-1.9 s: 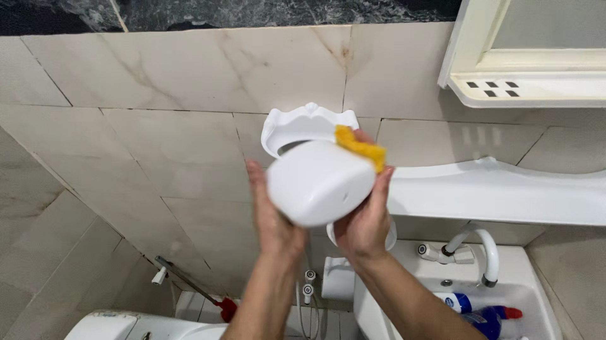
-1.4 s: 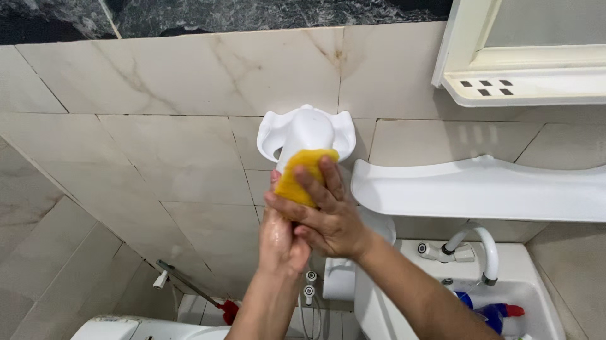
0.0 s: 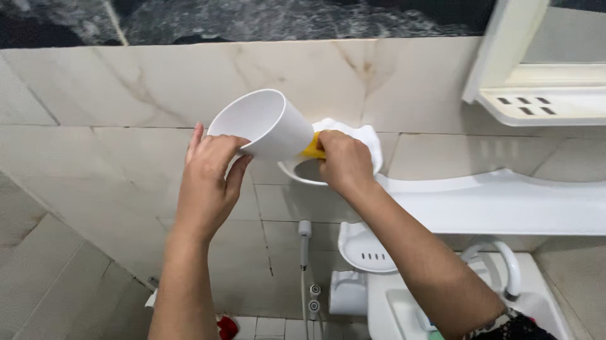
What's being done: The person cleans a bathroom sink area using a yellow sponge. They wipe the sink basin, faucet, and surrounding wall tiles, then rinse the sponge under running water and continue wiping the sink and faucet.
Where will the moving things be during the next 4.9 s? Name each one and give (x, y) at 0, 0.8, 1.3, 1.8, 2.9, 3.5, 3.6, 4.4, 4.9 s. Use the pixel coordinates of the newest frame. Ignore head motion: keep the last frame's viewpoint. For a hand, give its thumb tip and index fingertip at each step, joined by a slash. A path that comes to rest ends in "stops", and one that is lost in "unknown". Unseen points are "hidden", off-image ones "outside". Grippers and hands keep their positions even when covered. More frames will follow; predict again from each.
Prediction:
white oval plastic cup: (262, 127) (246, 136) (328, 149) (338, 178) (324, 170) stops
yellow sponge: (313, 147) (348, 167) (411, 143) (379, 140) (333, 187) (288, 172) (280, 173) (289, 130) (292, 139)
left hand: (248, 157)/(249, 147) (233, 166)/(232, 157) (297, 164)/(315, 159) (323, 182)/(322, 169) (326, 202)/(324, 180) (274, 169)/(275, 165) (272, 165)/(273, 161) (288, 134)/(286, 128) (290, 145)/(289, 142)
right hand: (325, 154)/(318, 143) (368, 169)/(366, 166) (432, 134)/(425, 130) (389, 158)/(384, 141) (337, 204)/(337, 185) (293, 212)/(284, 185) (300, 212)/(291, 190) (320, 207)/(317, 190) (322, 207)/(318, 194)

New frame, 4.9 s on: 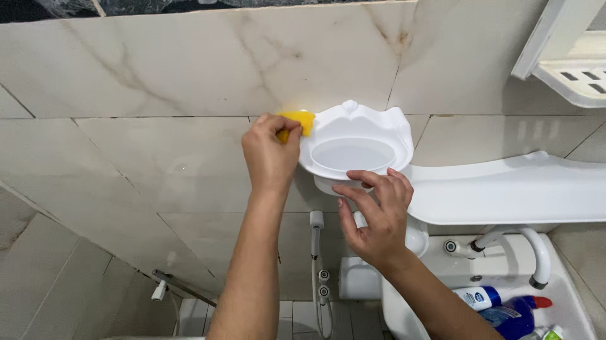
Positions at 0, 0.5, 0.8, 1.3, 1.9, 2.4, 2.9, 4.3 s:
yellow sponge: (297, 124) (284, 148) (333, 217) (389, 136) (368, 169) (395, 132) (422, 95) (388, 144)
left hand: (295, 130)/(294, 128) (287, 156)/(283, 151) (351, 207)/(349, 195) (336, 186)/(277, 153) (340, 183)/(281, 151) (294, 177)/(276, 148) (342, 189)/(280, 156) (342, 187)/(283, 154)
right hand: (341, 204)/(337, 190) (359, 208)/(354, 195) (359, 227)/(362, 191) (399, 155)/(384, 142) (380, 185)/(376, 171) (291, 181)/(291, 169) (438, 99)/(423, 93) (395, 170)/(380, 165)

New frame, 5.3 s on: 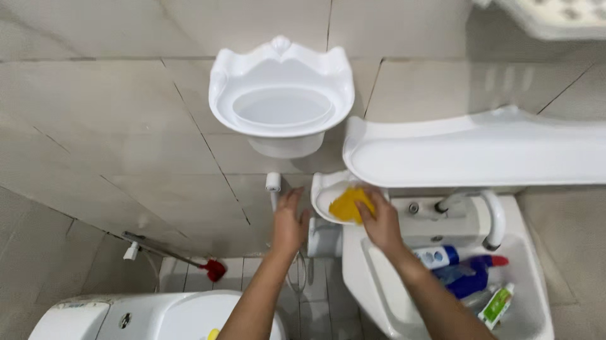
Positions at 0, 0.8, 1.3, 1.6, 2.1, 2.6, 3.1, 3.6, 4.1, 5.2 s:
yellow sponge: (349, 204) (359, 171) (374, 176) (368, 172) (362, 174) (392, 189) (397, 190) (377, 190) (372, 194) (335, 197)
left hand: (309, 209)/(301, 182) (333, 218)/(322, 179) (338, 218)/(332, 176) (335, 214)/(337, 177) (336, 217)/(338, 177) (337, 220)/(338, 178) (336, 221)/(338, 177) (334, 213)/(337, 178) (330, 215)/(335, 177) (312, 221)/(320, 197)
right hand: (359, 203)/(360, 189) (347, 188)/(342, 171) (371, 191)/(371, 169) (362, 192)/(360, 172) (368, 190)/(364, 168) (395, 192)/(398, 185) (400, 192)/(397, 189) (376, 199)/(375, 191) (379, 200)/(374, 197) (327, 208)/(328, 196)

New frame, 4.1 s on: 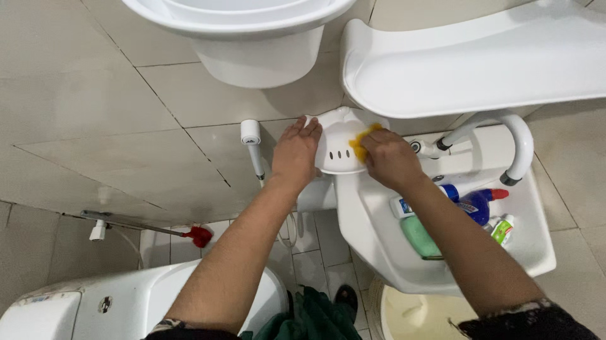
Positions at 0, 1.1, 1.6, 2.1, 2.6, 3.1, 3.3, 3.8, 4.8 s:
yellow sponge: (363, 143) (318, 151) (318, 127) (343, 124) (367, 121) (342, 117) (350, 114) (394, 131) (333, 180)
left hand: (314, 172)/(317, 126) (294, 181)/(301, 151) (280, 191)/(284, 158) (275, 189)/(274, 156) (320, 169)/(316, 135) (325, 160)/(323, 130) (319, 162)/(324, 129) (319, 161)/(324, 132) (313, 170)/(316, 131)
right hand: (371, 149)/(366, 146) (311, 164)/(310, 150) (320, 143)/(315, 130) (300, 164)/(306, 154) (370, 141)/(365, 109) (342, 149)/(333, 120) (358, 147)/(343, 118) (390, 136)/(390, 125) (343, 174)/(334, 169)

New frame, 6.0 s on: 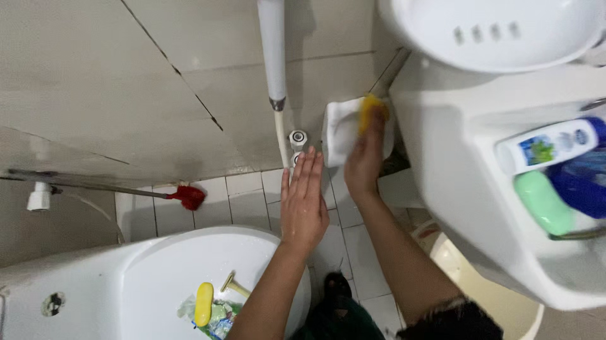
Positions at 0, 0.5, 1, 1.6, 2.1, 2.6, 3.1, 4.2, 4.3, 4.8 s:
yellow sponge: (372, 111) (360, 107) (346, 116) (358, 125) (370, 109) (372, 101) (385, 103) (328, 105) (327, 111) (371, 128)
left hand: (311, 198)/(317, 155) (316, 194)/(321, 148) (327, 180)/(332, 134) (336, 179)/(340, 146) (333, 183)/(344, 145) (335, 181)/(345, 143) (336, 176)/(344, 142) (303, 184)/(304, 156) (307, 183)/(308, 152) (323, 177)/(331, 144)
right hand: (356, 133)/(370, 109) (333, 142)/(351, 110) (345, 151)/(333, 136) (354, 156)/(345, 133) (369, 131)/(376, 115) (374, 130)/(367, 105) (378, 128)/(377, 104) (324, 141)/(324, 121) (325, 148)/(325, 139) (353, 160)/(362, 132)

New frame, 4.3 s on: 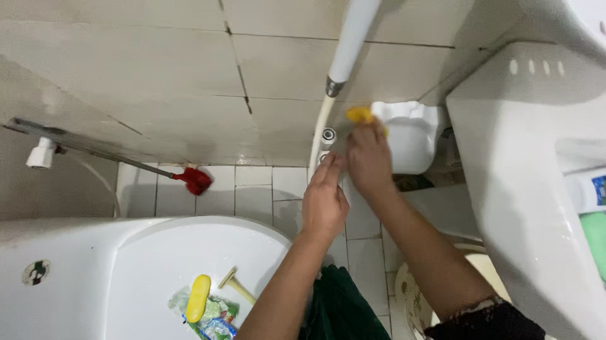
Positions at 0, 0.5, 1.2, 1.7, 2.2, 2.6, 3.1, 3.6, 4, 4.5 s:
yellow sponge: (361, 115) (406, 140) (385, 136) (377, 163) (392, 172) (404, 165) (397, 135) (405, 138) (377, 143) (353, 117)
left hand: (333, 188)/(339, 155) (350, 184)/(365, 150) (347, 186)/(361, 153) (360, 177)/(363, 152) (361, 180)/(358, 149) (361, 189)/(359, 150) (360, 193)/(355, 150) (354, 198)/(345, 149) (335, 203)/(333, 160) (329, 207)/(324, 164)
right hand: (353, 153)/(354, 144) (380, 171)/(397, 142) (356, 162)/(367, 136) (334, 177)/(360, 159) (360, 171)/(370, 164) (366, 158)/(409, 161) (365, 165)/(384, 137) (392, 158)/(400, 134) (384, 150)/(374, 143) (350, 144)/(346, 140)

